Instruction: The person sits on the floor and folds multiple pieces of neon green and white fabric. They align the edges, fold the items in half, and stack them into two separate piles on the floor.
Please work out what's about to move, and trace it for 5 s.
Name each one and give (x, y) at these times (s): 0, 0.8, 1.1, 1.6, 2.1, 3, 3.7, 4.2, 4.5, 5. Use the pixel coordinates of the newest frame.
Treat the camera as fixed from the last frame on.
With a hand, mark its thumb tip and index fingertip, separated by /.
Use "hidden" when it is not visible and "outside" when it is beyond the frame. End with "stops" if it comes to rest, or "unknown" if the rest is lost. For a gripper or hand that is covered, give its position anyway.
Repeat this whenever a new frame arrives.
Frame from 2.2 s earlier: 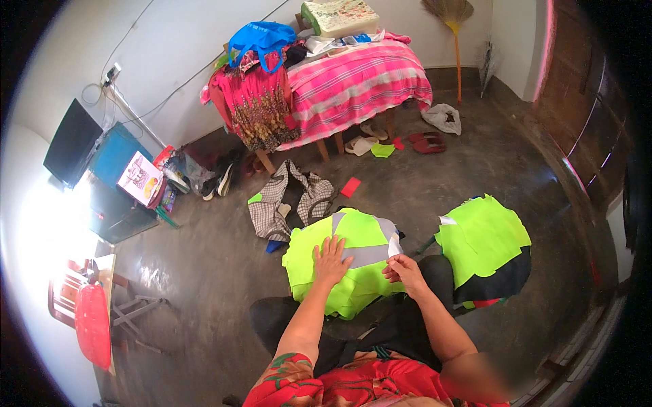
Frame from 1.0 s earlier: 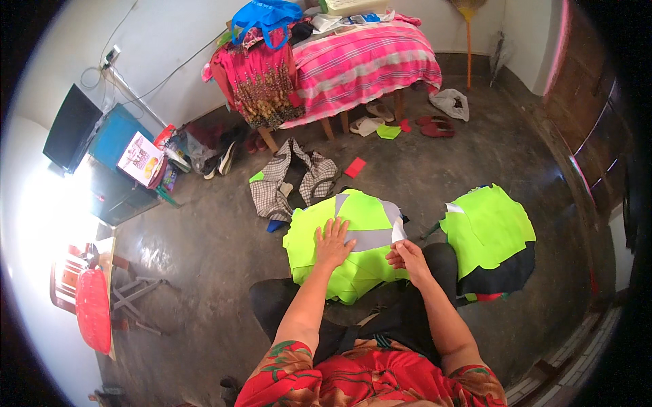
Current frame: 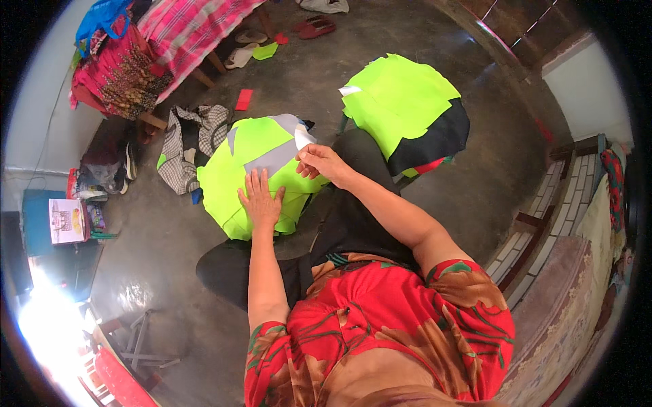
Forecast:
neon green fabric piece: (395, 100) (382, 103) (387, 103) (297, 177) (302, 175) (271, 157) (276, 160) stops
right hand: (301, 154)/(299, 161) (391, 112)/(393, 105) (402, 102)/(403, 96) (305, 151)/(303, 157) (300, 149)/(299, 154) (318, 125)/(308, 128) (313, 130)/(306, 136) (326, 147)/(324, 138) (404, 142)/(391, 117) (396, 140)/(388, 132)

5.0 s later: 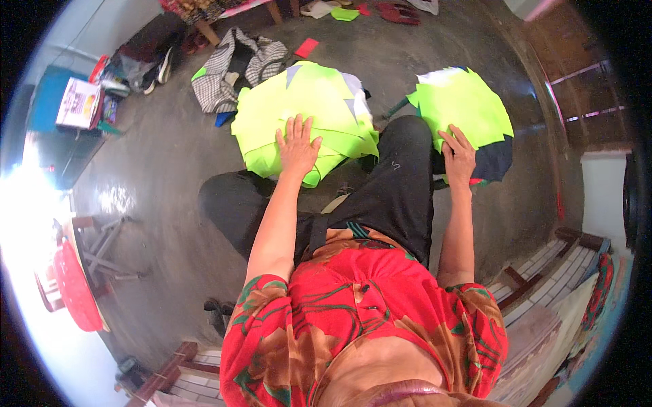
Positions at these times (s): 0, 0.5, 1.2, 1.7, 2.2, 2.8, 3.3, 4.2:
neon green fabric piece: (452, 114) (454, 113) (455, 110) (352, 131) (340, 133) (326, 110) (334, 72) (323, 94)
left hand: (319, 139)/(309, 118) (321, 137)/(310, 118) (316, 139)/(307, 118) (319, 138)/(308, 117) (327, 135)/(315, 116) (309, 116)/(309, 113) (331, 66)/(332, 57) (316, 115)/(292, 99)
right hand: (447, 144)/(443, 133) (451, 136)/(451, 131) (470, 120)/(467, 121) (377, 107)/(370, 112) (364, 110)/(357, 115) (369, 109)/(365, 109) (381, 105)/(377, 103) (365, 110)/(362, 108)

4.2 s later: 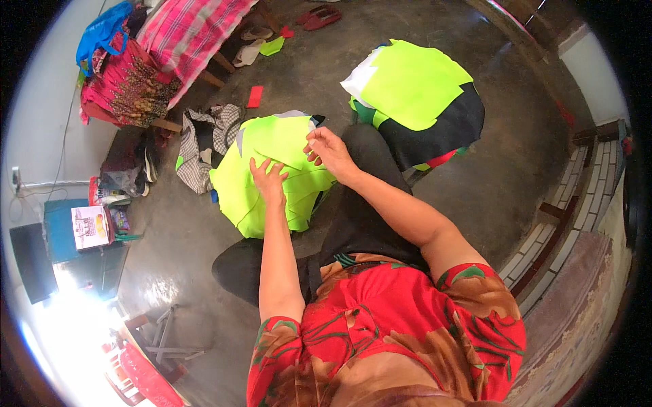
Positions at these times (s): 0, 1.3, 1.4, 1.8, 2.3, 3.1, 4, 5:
neon green fabric piece: (416, 88) (416, 77) (416, 75) (350, 143) (296, 165) (269, 138) (274, 141) (274, 141)
left hand: (278, 165)/(253, 159) (291, 184)/(284, 172) (289, 183)/(283, 171) (315, 177)/(317, 164) (273, 171)/(270, 161) (250, 169)/(240, 174) (289, 179)/(272, 164) (289, 181)/(272, 166)
right hand: (312, 143)/(309, 141) (411, 111)/(413, 109) (414, 104)/(416, 104) (323, 182)/(324, 181) (319, 198)/(320, 193) (319, 193)/(321, 189) (328, 180)/(329, 177) (428, 77)/(433, 70)

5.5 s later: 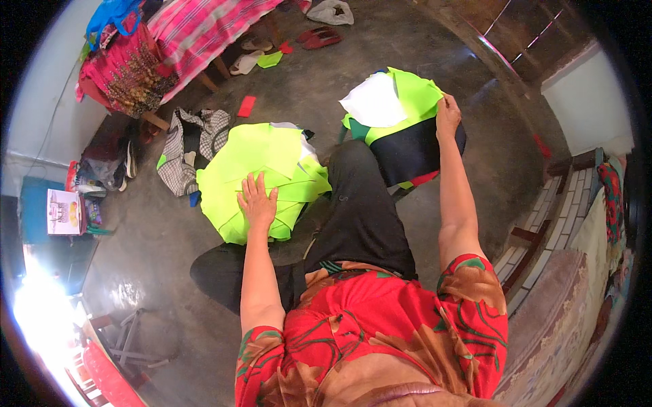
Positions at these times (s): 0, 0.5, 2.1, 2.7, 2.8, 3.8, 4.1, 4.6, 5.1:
neon green fabric piece: (418, 92) (311, 179) (309, 184) (307, 187) (306, 188) (302, 187) (289, 221) (220, 183) (231, 180)
neon green fabric piece: hidden (327, 181) (319, 180) (318, 183) (317, 184) (315, 195) (312, 196) (310, 193) (309, 191)
left hand: (275, 191)/(259, 175) (268, 185)/(250, 172) (143, 331)/(104, 380) (230, 252)/(214, 245) (230, 252)/(215, 246) (300, 200)/(295, 195) (261, 208)/(269, 205) (192, 187)/(199, 180) (233, 214)/(226, 208)
right hand: (439, 96)/(439, 93) (326, 149)/(321, 150) (314, 170)/(311, 169) (314, 168)/(311, 167) (313, 168)/(310, 168) (302, 185)/(303, 182) (303, 186)/(305, 182) (305, 185)/(305, 175) (305, 188)/(304, 176)

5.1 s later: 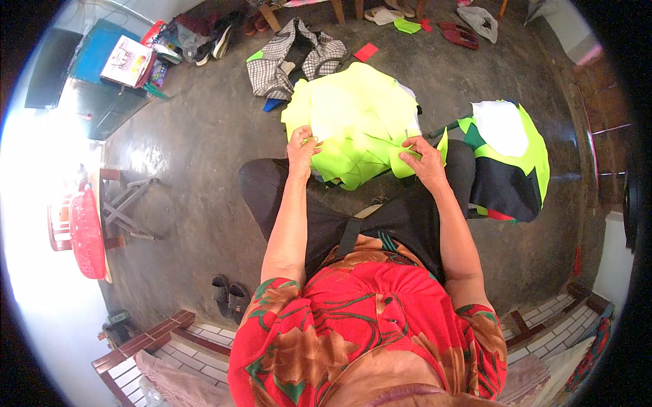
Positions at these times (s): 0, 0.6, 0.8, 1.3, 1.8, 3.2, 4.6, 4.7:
neon green fabric piece: (404, 161) (395, 157) (397, 163) (389, 165) (359, 139) (355, 112) hidden hidden
left hand: (315, 137)/(310, 128) (381, 171)/(373, 149) (397, 180)/(391, 155) (385, 170)/(384, 167) (355, 113)/(356, 106) (352, 146)/(347, 139) (290, 210)/(290, 209) (295, 204)/(294, 203)
right hand: (401, 155)/(406, 145) (401, 161)/(398, 145) (398, 168)/(392, 150) (395, 170)/(389, 153) (407, 149)/(408, 144) (401, 150)/(403, 144) (487, 133)/(498, 114) (489, 132)/(499, 113)

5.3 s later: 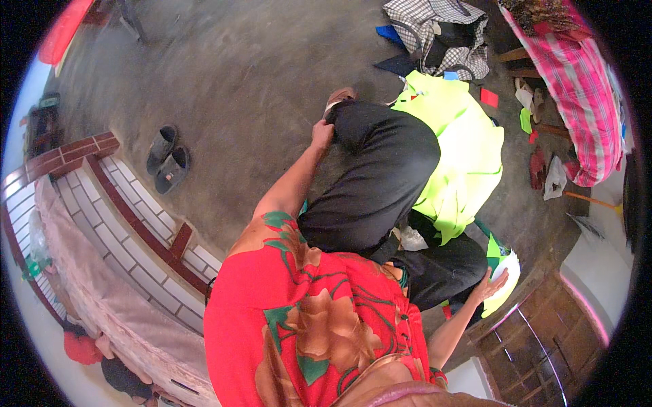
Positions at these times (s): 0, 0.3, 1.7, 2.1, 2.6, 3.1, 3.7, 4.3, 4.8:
white fabric piece: (506, 271) (506, 271) (504, 276) (506, 280) (486, 240) (436, 169) (446, 183) (444, 177) (444, 174)
left hand: (332, 126)/(331, 125) (332, 129)/(332, 124) (308, 95)/(310, 85) (402, 159)/(409, 153) (402, 167)/(408, 159) (397, 164)/(401, 156) (398, 165)/(402, 156) (397, 165)/(402, 156) (393, 184)/(417, 171)
right hand: (491, 268)/(508, 268) (489, 271)/(505, 271) (490, 264)/(498, 266) (497, 283)/(495, 280) (505, 257)/(506, 243) (458, 191)/(453, 178) (451, 200)/(472, 197) (427, 191)/(437, 181) (428, 190)/(438, 180)

